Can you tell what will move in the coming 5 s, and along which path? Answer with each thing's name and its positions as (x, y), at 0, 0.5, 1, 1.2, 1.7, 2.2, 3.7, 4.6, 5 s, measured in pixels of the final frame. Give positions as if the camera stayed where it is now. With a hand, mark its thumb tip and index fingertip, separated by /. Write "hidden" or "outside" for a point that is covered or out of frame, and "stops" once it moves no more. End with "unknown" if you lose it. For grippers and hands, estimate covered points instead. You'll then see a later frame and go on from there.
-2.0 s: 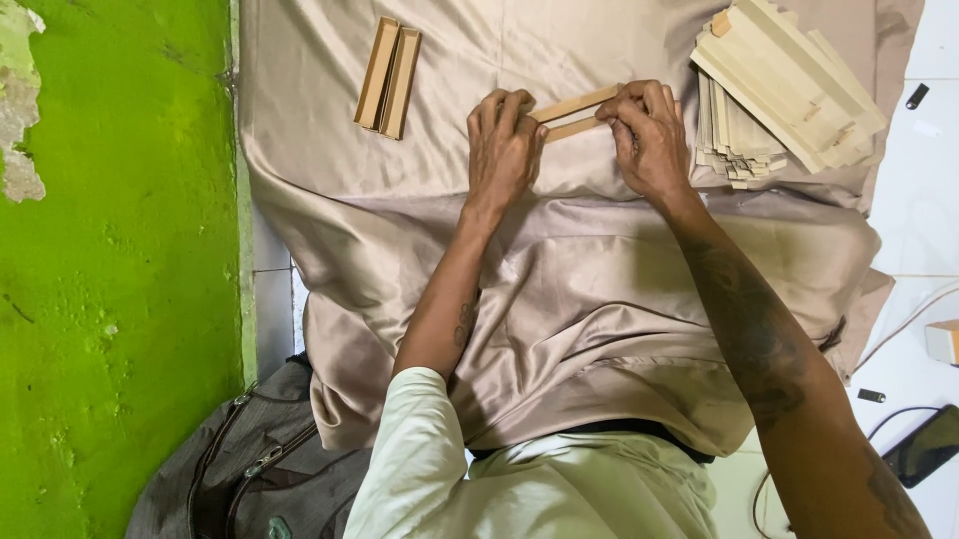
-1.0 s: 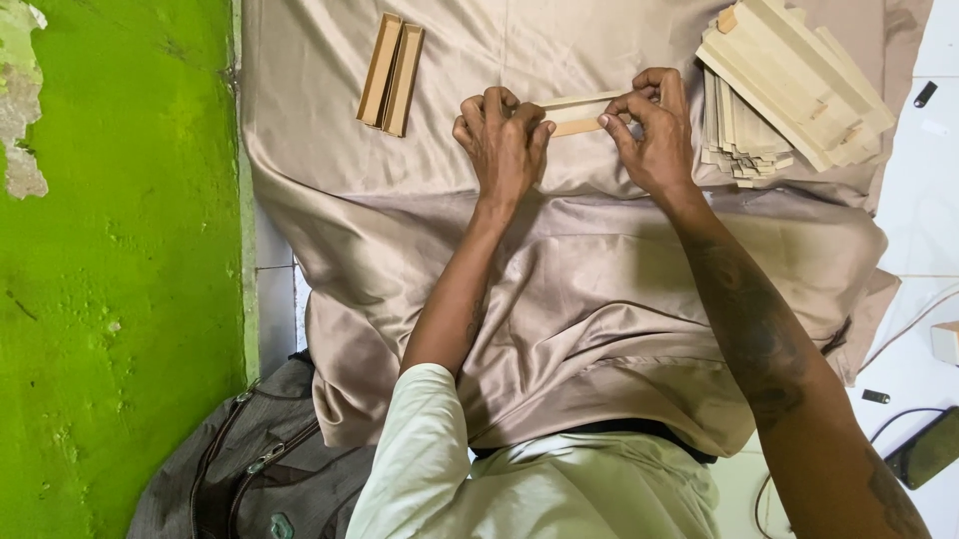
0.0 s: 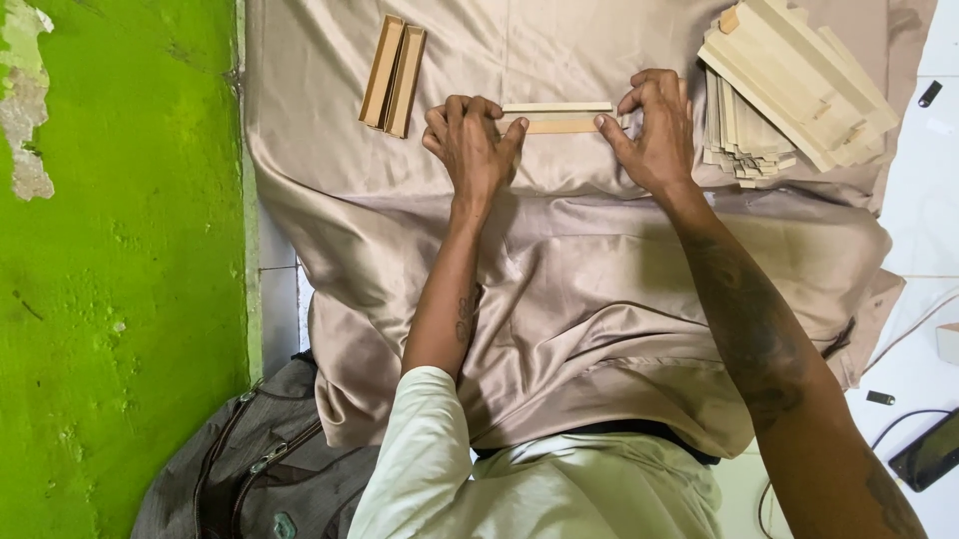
brown cardboard box blank: (559, 118) (558, 120) (563, 121) (565, 122) (566, 122) (568, 129) (563, 120) (576, 131) (571, 131)
left hand: (524, 122)/(500, 117) (516, 126)/(517, 112) (540, 130)/(533, 121) (545, 137)/(533, 125) (549, 130)/(533, 125) (545, 132)/(547, 123) (572, 145)/(545, 112) (552, 170)/(563, 145) (549, 171)/(556, 147)
right hand: (602, 120)/(625, 112) (596, 123)/(597, 99) (596, 129)/(602, 122) (589, 135)/(604, 128) (595, 128)/(595, 101) (597, 127)/(595, 126) (598, 129)/(595, 94) (585, 159)/(587, 127) (580, 148)/(570, 137)

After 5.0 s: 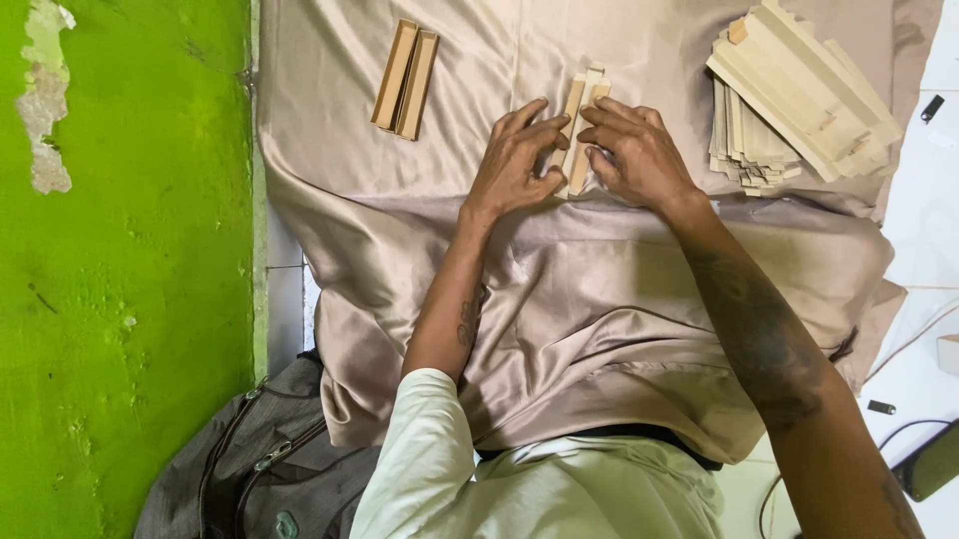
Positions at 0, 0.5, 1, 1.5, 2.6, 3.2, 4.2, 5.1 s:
left hand: (558, 174)/(565, 150) (575, 192)/(584, 144) (576, 176)/(579, 151) (576, 173)/(582, 145) (563, 163)/(559, 93) (563, 161)/(561, 101) (582, 160)/(563, 104) (555, 119)/(535, 103)
right hand: (588, 152)/(579, 140) (589, 147)/(587, 140) (591, 163)/(588, 146) (592, 162)/(579, 131) (582, 167)/(571, 73) (588, 166)/(577, 88) (582, 162)/(577, 83) (619, 173)/(604, 128)

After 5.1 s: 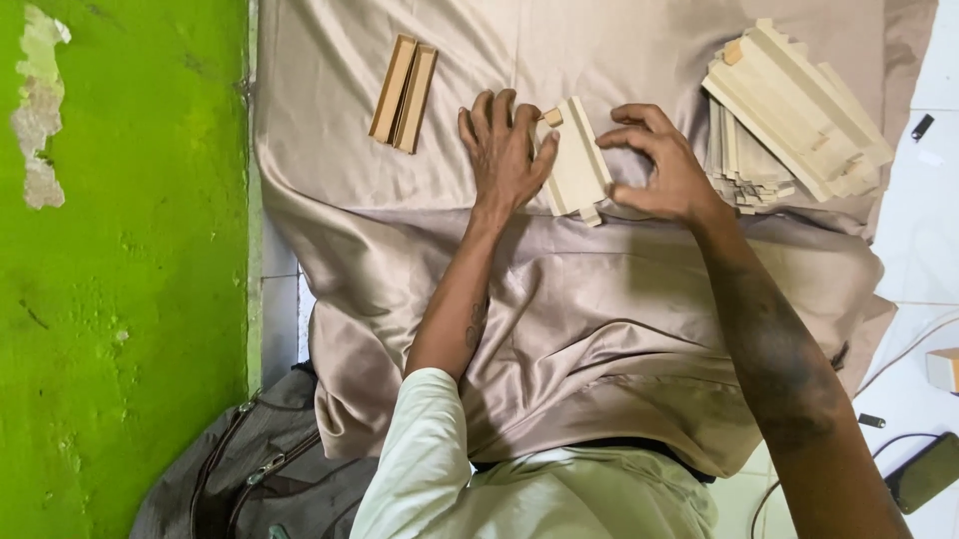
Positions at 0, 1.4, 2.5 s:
brown cardboard box blank: (571, 160) (569, 135) (575, 132)
left hand: (552, 136)/(532, 119) (520, 154)/(532, 141) (553, 154)/(554, 156)
right hand: (615, 191)/(601, 146) (610, 143)/(610, 142) (607, 155)/(606, 144)

